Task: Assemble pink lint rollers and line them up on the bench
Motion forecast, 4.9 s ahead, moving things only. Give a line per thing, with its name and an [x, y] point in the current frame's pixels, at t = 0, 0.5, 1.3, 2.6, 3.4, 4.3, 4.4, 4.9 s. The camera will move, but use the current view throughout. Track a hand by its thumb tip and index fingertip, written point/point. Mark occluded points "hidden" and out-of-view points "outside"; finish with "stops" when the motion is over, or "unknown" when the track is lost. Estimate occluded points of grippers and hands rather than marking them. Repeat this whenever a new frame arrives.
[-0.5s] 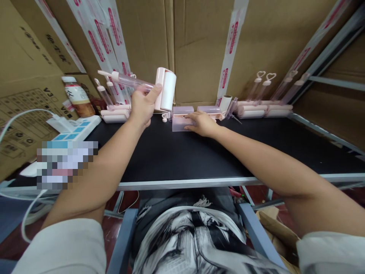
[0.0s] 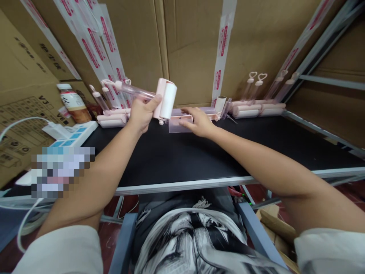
pink lint roller handle with heart tip: [140, 94] [166, 105] [171, 135] [161, 143] [131, 142] [134, 127] stops
white lint roll: [168, 100] [192, 113] [188, 122] [176, 122] [188, 110] [184, 138] stops
left hand: [164, 94]/[160, 98] [178, 103]/[175, 103] [182, 108]/[180, 108] [183, 102]/[168, 113] [152, 112]/[146, 117] [174, 140]/[176, 133] [173, 142]/[176, 135] [174, 144]/[175, 141]
right hand: [177, 124]/[178, 111] [187, 112]/[188, 104] [181, 127]/[183, 119] [170, 128]/[170, 118] [184, 117]/[184, 105] [184, 146]/[181, 139] [184, 146]/[181, 139] [185, 146]/[178, 139]

